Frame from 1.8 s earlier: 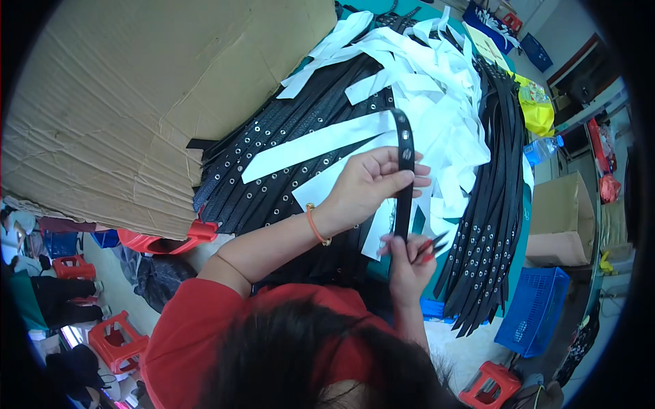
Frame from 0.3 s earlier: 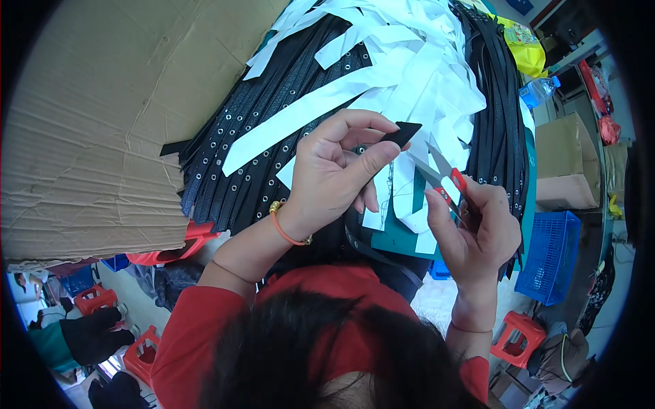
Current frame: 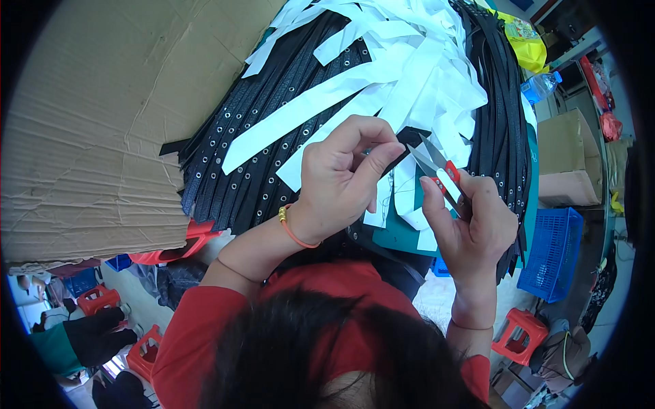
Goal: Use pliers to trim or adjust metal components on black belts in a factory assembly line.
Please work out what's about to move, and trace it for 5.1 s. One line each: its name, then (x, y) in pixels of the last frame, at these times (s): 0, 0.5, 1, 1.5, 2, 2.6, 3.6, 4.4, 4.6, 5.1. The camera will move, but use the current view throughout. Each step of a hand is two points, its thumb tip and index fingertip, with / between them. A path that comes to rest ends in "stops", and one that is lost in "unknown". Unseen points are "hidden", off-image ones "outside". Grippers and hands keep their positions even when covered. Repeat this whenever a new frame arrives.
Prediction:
red-handled thread snips: (443, 178) (449, 179) (473, 154) (442, 179) (435, 192) (423, 172) (416, 179) (448, 129) (459, 118) (455, 156)
black belt with metal eyelets: (403, 146) (406, 153) (402, 148) (383, 169) (370, 174) (389, 163) (391, 165) (398, 179) (407, 178) (402, 163)
left hand: (393, 151)/(389, 140) (400, 153)/(399, 147) (398, 138)/(399, 133) (363, 111)/(358, 86) (377, 139)/(368, 119) (385, 147)/(383, 142) (386, 149)/(384, 148) (399, 147)/(406, 139) (405, 160)/(409, 145) (389, 119)/(397, 106)
right hand: (427, 188)/(457, 181) (433, 184)/(462, 177) (463, 161)/(454, 169) (385, 185)/(414, 192) (397, 194)/(420, 196) (421, 185)/(443, 189) (414, 193)/(435, 193) (433, 137)/(430, 148) (447, 123)/(442, 140) (415, 183)/(439, 182)

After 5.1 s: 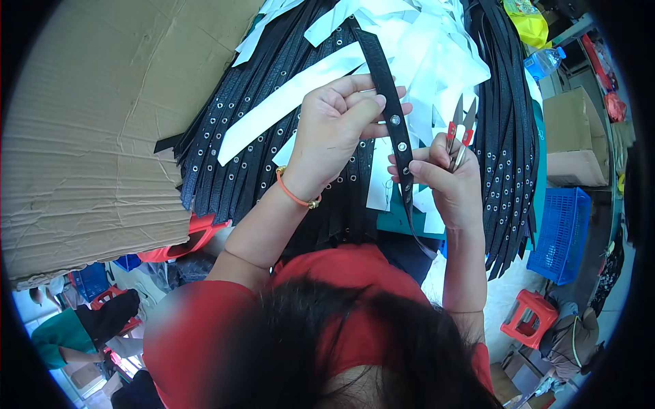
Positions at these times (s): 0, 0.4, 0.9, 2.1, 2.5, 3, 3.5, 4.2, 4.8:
red-handled thread snips: (460, 133) (466, 135) (476, 153) (476, 182) (515, 185) (521, 188) (527, 183) (561, 190) (526, 231)
black belt with metal eyelets: (400, 143) (401, 150) (388, 137) (376, 124) (414, 118) (411, 124) (413, 116) (538, 98) hidden
left hand: (381, 95)/(391, 80) (372, 81)/(381, 67) (311, 39)/(319, 30) (299, 45)/(318, 45) (282, 8)/(292, 10) (274, 5)/(280, 4) outside outside (206, 125)/(194, 119)
right hand: (416, 164)/(443, 162) (426, 167)/(451, 167) (448, 186)/(465, 186) (445, 213)/(467, 215) (488, 219)/(503, 215) (495, 223)/(509, 217) (495, 230)/(515, 220) (544, 188)/(551, 195) (506, 219)/(515, 207)

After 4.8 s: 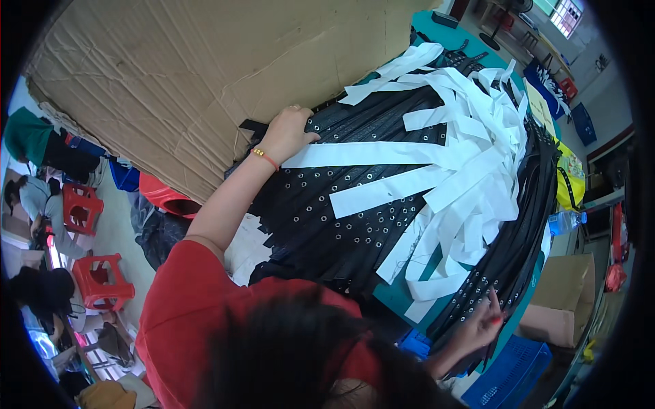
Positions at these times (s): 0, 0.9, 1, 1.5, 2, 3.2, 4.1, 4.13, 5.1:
red-handled thread snips: (496, 315) (437, 259) (440, 262) (467, 243) (469, 248) hidden hidden hidden (506, 251)
black belt with metal eyelets: hidden (330, 123) (331, 111) (455, 176) (452, 195) (454, 182) (441, 246) (443, 244) (471, 203)
left hand: (318, 132)/(311, 120) (323, 130)/(309, 125) (331, 119)/(319, 120) (458, 130)/(471, 134) (473, 139)/(483, 140) (474, 130)/(479, 126) (448, 201)/(445, 181) (445, 211)/(443, 192) (429, 117)/(424, 116)
right hand: (485, 302)/(494, 296) (416, 254)/(416, 252) (416, 253)/(418, 259) (430, 251)/(446, 254) (447, 276)/(454, 263) (413, 323)/(419, 327) (436, 317)/(446, 311) (437, 311)/(447, 304) (477, 259)/(486, 268)

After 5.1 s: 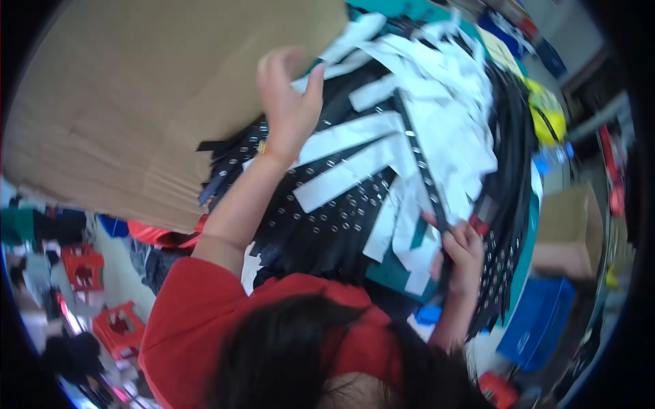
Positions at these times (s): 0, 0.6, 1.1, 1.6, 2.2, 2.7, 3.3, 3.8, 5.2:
red-handled thread snips: (479, 223) (417, 261) (444, 244) (475, 221) (496, 222) (478, 200) (471, 236) (465, 242) (505, 198)
black belt with metal eyelets: (428, 179) (395, 200) (376, 178) (421, 180) (423, 212) (423, 227) (422, 224) (434, 235) (447, 211)
left hand: (353, 104)/(350, 103) (404, 154)/(417, 152) (392, 132)/(393, 111) (436, 186)/(439, 177) (446, 190)/(451, 194) (453, 218)/(455, 217) (453, 214)/(449, 221) (453, 229)/(448, 236) (455, 193)/(460, 184)
right hand: (446, 238)/(459, 245) (390, 263)/(400, 270) (375, 282)/(395, 284) (471, 227)/(474, 227) (469, 232)/(485, 220) (456, 212)/(463, 210) (469, 243)/(487, 246) (474, 249)/(478, 245) (467, 202)/(483, 212)

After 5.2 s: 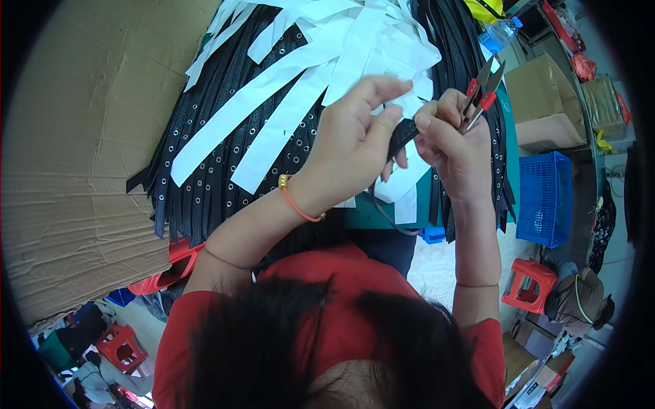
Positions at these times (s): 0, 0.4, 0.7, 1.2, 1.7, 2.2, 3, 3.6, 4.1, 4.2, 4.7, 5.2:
red-handled thread snips: (480, 94) (481, 84) (489, 81) (438, 165) (438, 163) (430, 167) (449, 107) (442, 110) (433, 117) (437, 114) (437, 103) (447, 100)
black belt with metal eyelets: (398, 141) (392, 152) (375, 177) (374, 171) (391, 168) (399, 156) (399, 170) (396, 166) (394, 151) (396, 151) (426, 162) (431, 150)
left hand: (399, 112)/(404, 96) (395, 151)/(387, 111) (393, 143)/(397, 131) (393, 131)/(394, 133) (401, 132)/(399, 126) (397, 137)/(396, 136) (404, 136)/(400, 119) (419, 126)/(416, 106) (405, 120)/(402, 118) (405, 117)/(402, 113) outside outside
right hand: (424, 119)/(453, 124) (429, 96)/(453, 108) (439, 90)/(456, 108) (434, 180)/(464, 174) (436, 176)/(463, 190) (427, 182)/(451, 180) (437, 119)/(437, 129) (430, 120)/(430, 127) (421, 125)/(423, 135) (424, 122)/(427, 131) (428, 114)/(425, 118) (435, 112)/(431, 116)

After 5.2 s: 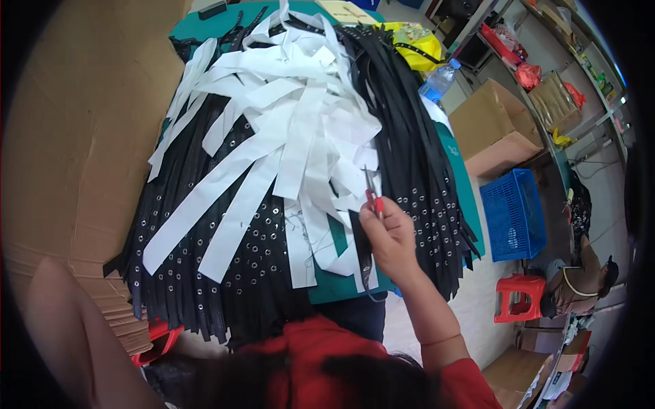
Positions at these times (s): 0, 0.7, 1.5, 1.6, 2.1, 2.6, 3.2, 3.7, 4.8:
red-handled thread snips: (374, 199) (356, 205) (370, 203) (376, 204) (379, 205) (373, 252) (334, 272) (337, 269) (350, 253)
black belt with metal eyelets: (362, 251) (347, 255) (342, 288) (338, 287) (326, 293) (292, 301) (285, 279) (289, 273) (295, 292)
left hand: (226, 179)/(230, 122) (172, 180)/(167, 129) (299, 286)/(273, 241) (328, 282)/(315, 242) (338, 274)/(326, 239) (286, 279)/(298, 250) (278, 285)/(277, 254) (278, 283)/(277, 250) (291, 284)/(296, 264)
right hand: (363, 214)/(360, 218) (344, 218)/(344, 223) (350, 225)/(345, 231) (354, 222)/(347, 229) (364, 219)/(362, 232) (378, 263)/(384, 258) (323, 284)/(350, 281) (325, 280)/(352, 279) (354, 268)/(361, 259)

